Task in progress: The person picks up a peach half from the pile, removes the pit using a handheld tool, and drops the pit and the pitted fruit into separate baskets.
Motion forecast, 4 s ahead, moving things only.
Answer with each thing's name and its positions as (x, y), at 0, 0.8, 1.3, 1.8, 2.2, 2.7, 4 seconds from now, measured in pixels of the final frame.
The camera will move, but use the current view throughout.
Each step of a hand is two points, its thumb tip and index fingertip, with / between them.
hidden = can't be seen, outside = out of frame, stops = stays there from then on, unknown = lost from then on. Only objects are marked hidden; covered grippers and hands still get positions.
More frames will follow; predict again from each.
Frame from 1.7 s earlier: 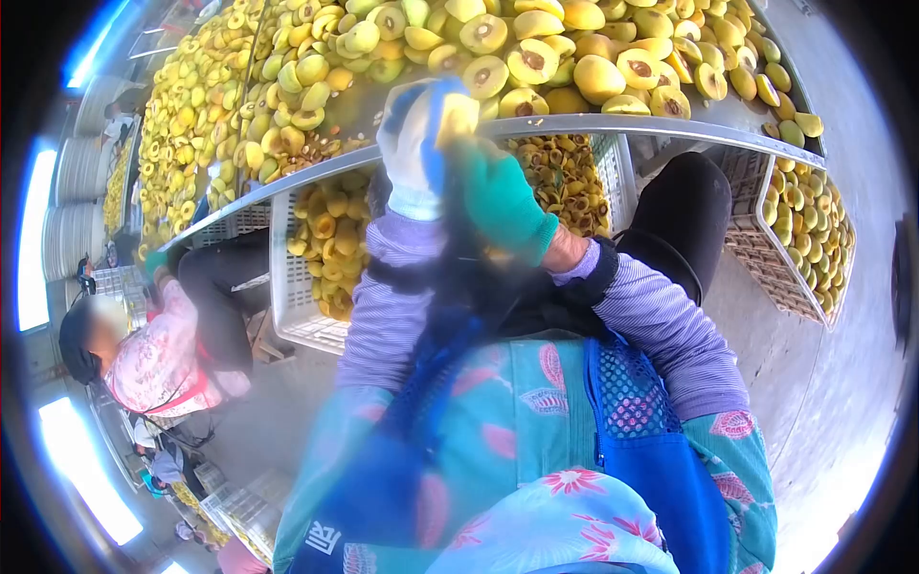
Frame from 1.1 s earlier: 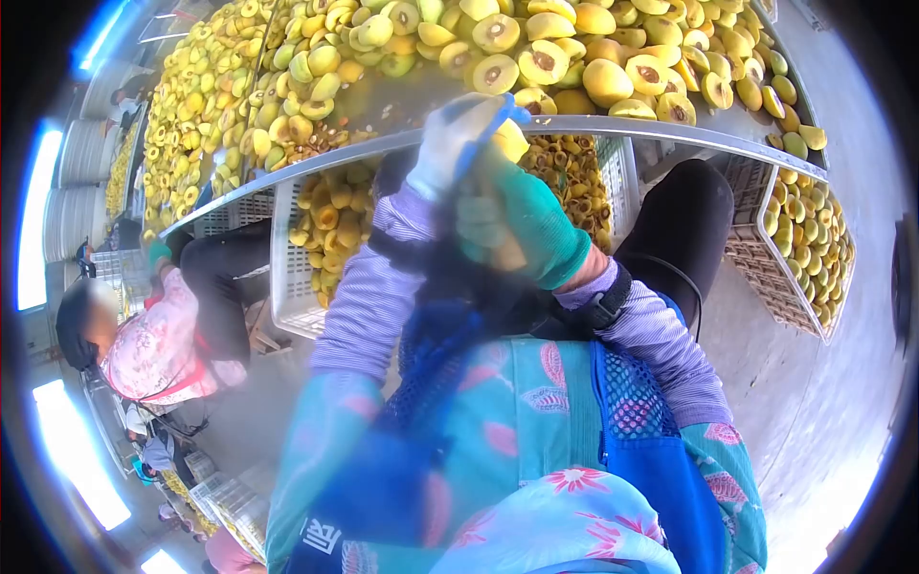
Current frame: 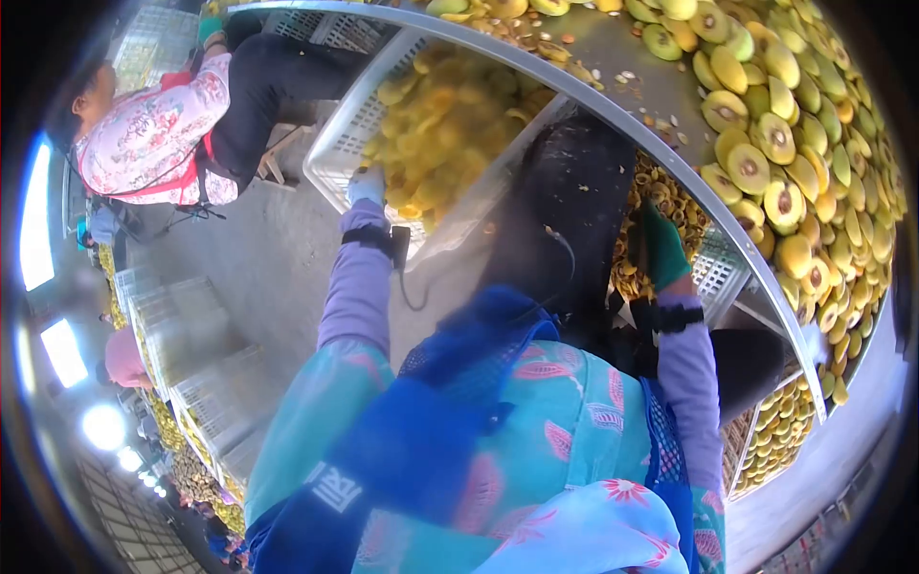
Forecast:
wooden-handled pitting tool: (642, 247) (701, 334) (796, 308) (711, 249) hidden hidden hidden
yellow peach half: hidden hidden (722, 120) (716, 210) (720, 226) (718, 235) hidden
left hand: (375, 162)/(371, 169) (746, 113)/(718, 80) (735, 124)/(739, 113) (721, 194)/(734, 180) (737, 210)/(735, 197) (742, 220)/(729, 206) (741, 216)/(744, 210)
right hand: (638, 216)/(632, 227) (717, 282)/(692, 287) (795, 298)/(787, 289) (715, 249)/(707, 252) (705, 261)/(690, 260) (714, 272)/(683, 254) (720, 259)/(681, 258)

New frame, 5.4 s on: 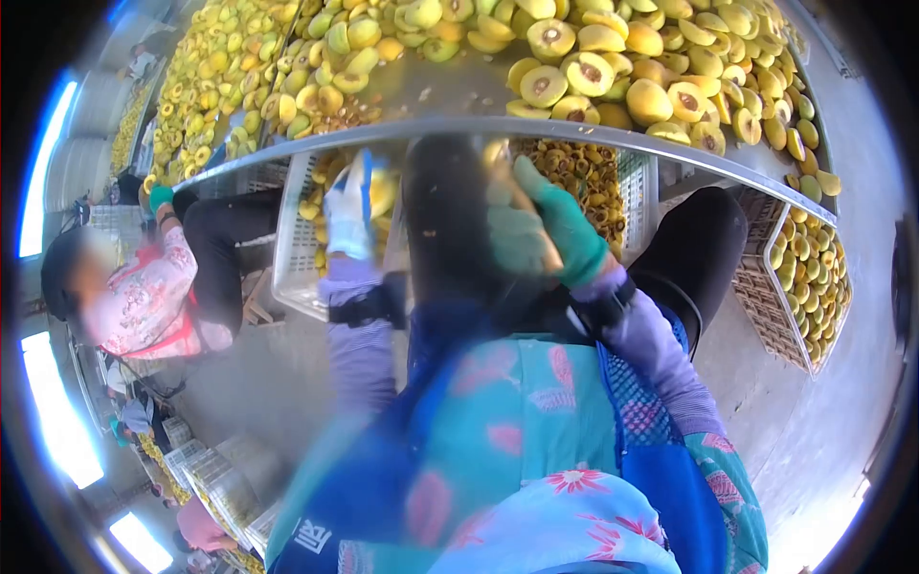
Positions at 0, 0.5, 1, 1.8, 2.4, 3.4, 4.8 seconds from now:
wooden-handled pitting tool: (523, 208) (577, 142) hidden hidden (516, 224) (542, 223) hidden
yellow peach half: (543, 86) (547, 78) (494, 100) (509, 123) (506, 136) hidden hidden
yellow peach half: hidden hidden hidden (532, 108) (532, 108) (532, 108) (513, 131)
left hand: (365, 154)/(375, 157) (561, 105)/(539, 61) (501, 99)/(481, 58) (497, 102)/(500, 106) (498, 120)/(515, 126) (415, 111)/(388, 116) (508, 105)/(515, 106)
right hand: (522, 162)/(515, 199) (564, 159)/(555, 150) (498, 143)/(506, 145) (509, 140)/(492, 175) (509, 149)/(498, 193) (523, 220)/(528, 205) (519, 157)/(508, 176)

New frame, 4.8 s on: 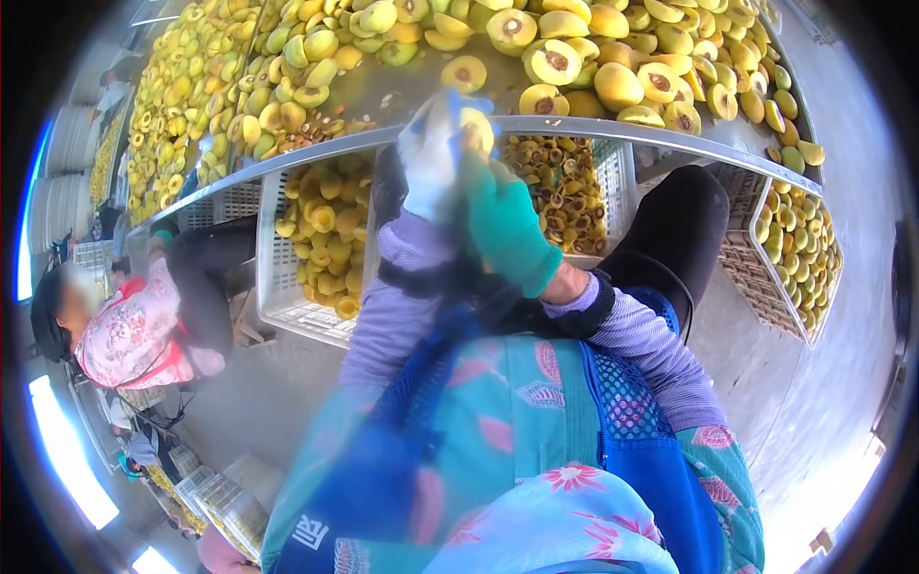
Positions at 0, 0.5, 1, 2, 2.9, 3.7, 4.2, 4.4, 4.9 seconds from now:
wooden-handled pitting tool: hidden hidden (517, 210) hidden (521, 212) (495, 220) (475, 226) (468, 205) (560, 94)
yellow peach half: (464, 75) (464, 75) (464, 75) (495, 106) hidden hidden hidden hidden hidden
yellow peach half: (475, 132) (501, 127) (485, 131) hidden hidden hidden hidden hidden hidden
yellow peach half: hidden hidden hidden hidden hidden (459, 111) (470, 122) (381, 157) hidden
left hand: (466, 106)/(475, 106) (491, 103)/(492, 91) (475, 115)/(486, 120) (501, 100)/(492, 74) (336, 129)/(325, 136) (470, 106)/(465, 82) (459, 96)/(466, 92) (399, 149)/(383, 127) (522, 27)/(507, 20)
right hand: (479, 162)/(471, 181) (488, 177)/(492, 170) (505, 142)/(494, 179) (497, 142)/(507, 155) (512, 164)/(507, 191) (461, 143)/(473, 151) (463, 147)/(445, 182) (463, 141)/(455, 197) (548, 125)/(543, 114)

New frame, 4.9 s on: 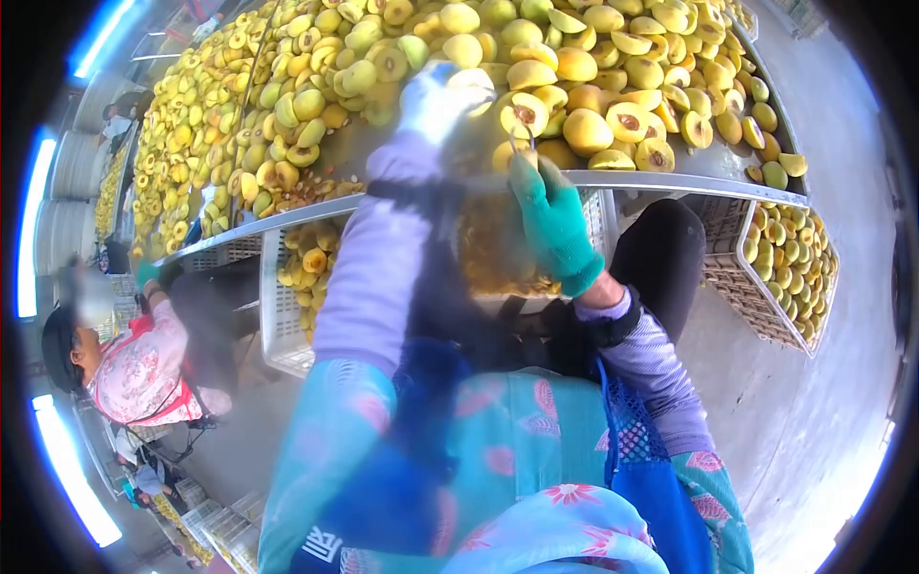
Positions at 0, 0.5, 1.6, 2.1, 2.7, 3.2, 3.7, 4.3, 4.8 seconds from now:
wooden-handled pitting tool: (523, 155) (477, 172) hidden hidden (457, 290) (444, 280) hidden hidden hidden
yellow peach half: (471, 90) (431, 177) (443, 189) (453, 194) (456, 199) (383, 225) hidden hidden hidden
yellow peach half: (413, 103) (413, 103) (413, 103) (413, 103) (413, 103) (413, 103) (406, 134) (396, 185) (395, 202)
left hand: (486, 87)/(473, 79) (430, 171)/(436, 155) (431, 167)/(436, 161) (447, 190)/(448, 164) (452, 189)/(454, 171) (399, 208)/(408, 201) (444, 114)/(430, 86) (364, 161)/(412, 147) (378, 184)/(405, 169)
right hand: (512, 187)/(509, 176) (467, 173)/(469, 183) (448, 220)/(428, 250) (452, 220)/(435, 254) (452, 218)/(434, 259) (431, 223)/(440, 276) (479, 201)/(475, 210) (441, 212)/(445, 221) (407, 224)/(428, 225)

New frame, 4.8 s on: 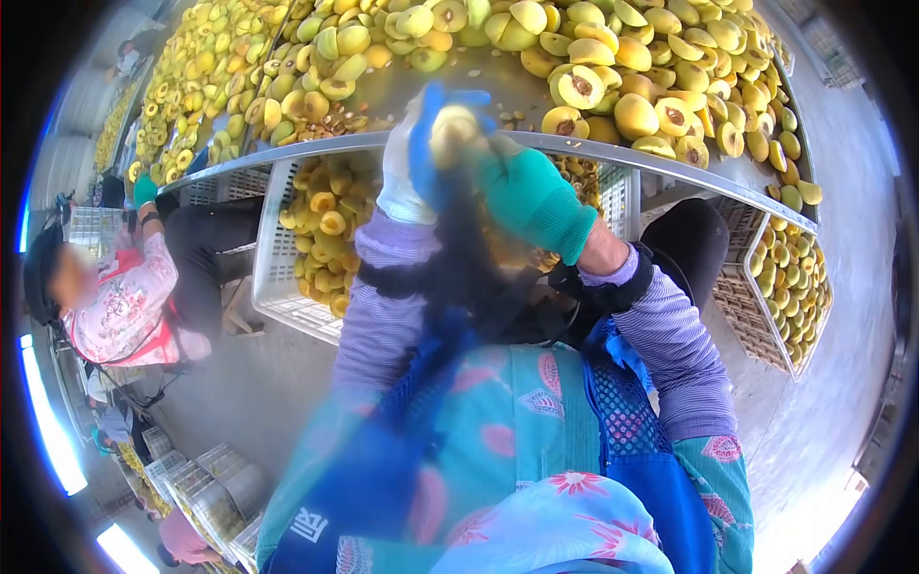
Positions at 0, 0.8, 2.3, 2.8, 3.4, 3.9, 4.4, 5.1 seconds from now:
wooden-handled pitting tool: hidden (511, 220) hidden (499, 222) (614, 134) (564, 167) (493, 216) (579, 139)
yellow peach half: (455, 133) (505, 146) hidden hidden hidden hidden hidden hidden
yellow peach half: (564, 123) (564, 123) (518, 126) (455, 155) hidden hidden hidden hidden
yellow peach half: (577, 86) (577, 86) (577, 86) (577, 86) (559, 80) (514, 128) (454, 145) hidden
left hand: (447, 108)/(468, 105) (499, 119)/(515, 129) (513, 105)/(513, 101) (469, 141)/(467, 134) (569, 82)/(544, 55) (514, 97)/(518, 112) (435, 109)/(470, 121) (541, 83)/(530, 66)
right hand: (470, 154)/(484, 164) (515, 154)/(497, 199) (509, 152)/(491, 176) (496, 165)/(487, 195) (605, 149)/(593, 148) (511, 157)/(509, 166) (478, 158)/(477, 202) (571, 143)/(560, 146)

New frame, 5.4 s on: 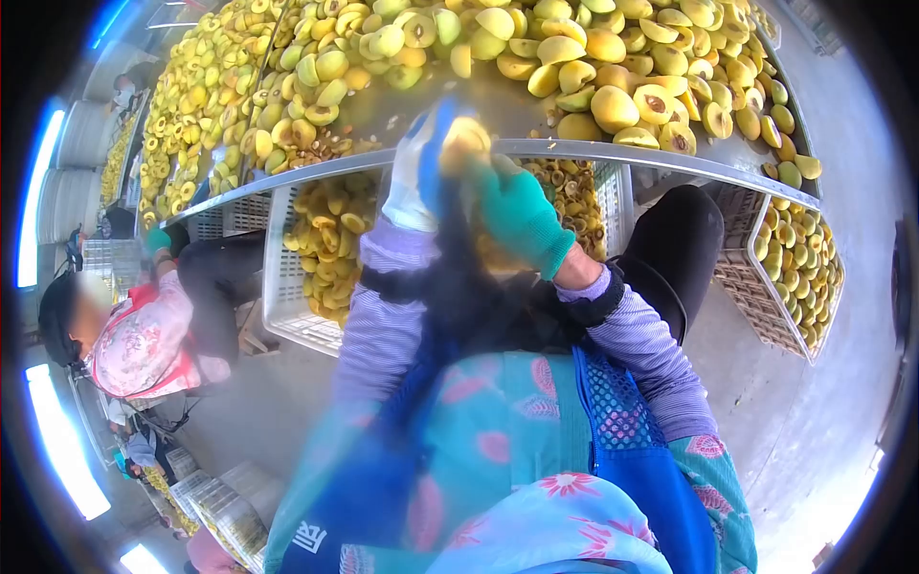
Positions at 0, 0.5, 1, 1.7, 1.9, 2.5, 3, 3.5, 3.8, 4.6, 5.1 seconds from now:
wooden-handled pitting tool: (555, 158) (574, 186) (592, 216) hidden hidden hidden (451, 139) hidden hidden (453, 237) (511, 250)
yellow peach half: hidden hidden hidden hidden hidden (377, 92) (428, 127) (426, 132) (439, 143) (435, 158) hidden
bunch of peach halves: (635, 108) (635, 108) (635, 108) (650, 109) (610, 110) (514, 86) (489, 90) stops
left hand: (480, 143)/(471, 101) (479, 116)/(492, 129) (560, 83)/(545, 70) (346, 178)/(338, 163) (311, 243)/(298, 239) (364, 88)/(395, 83) (415, 116)/(434, 96) (432, 120)/(434, 109) (459, 139)/(451, 112) (429, 140)/(435, 125) (333, 139)/(322, 139)
right hand: (474, 163)/(476, 182) (472, 174)/(460, 211) (604, 163)/(587, 200) (712, 115)/(710, 111) (672, 100)/(678, 94) (578, 67)/(590, 73) (440, 151)/(459, 147) (438, 149)/(463, 152) (446, 166)/(462, 173) (441, 170)/(432, 222) (495, 197)/(478, 214)

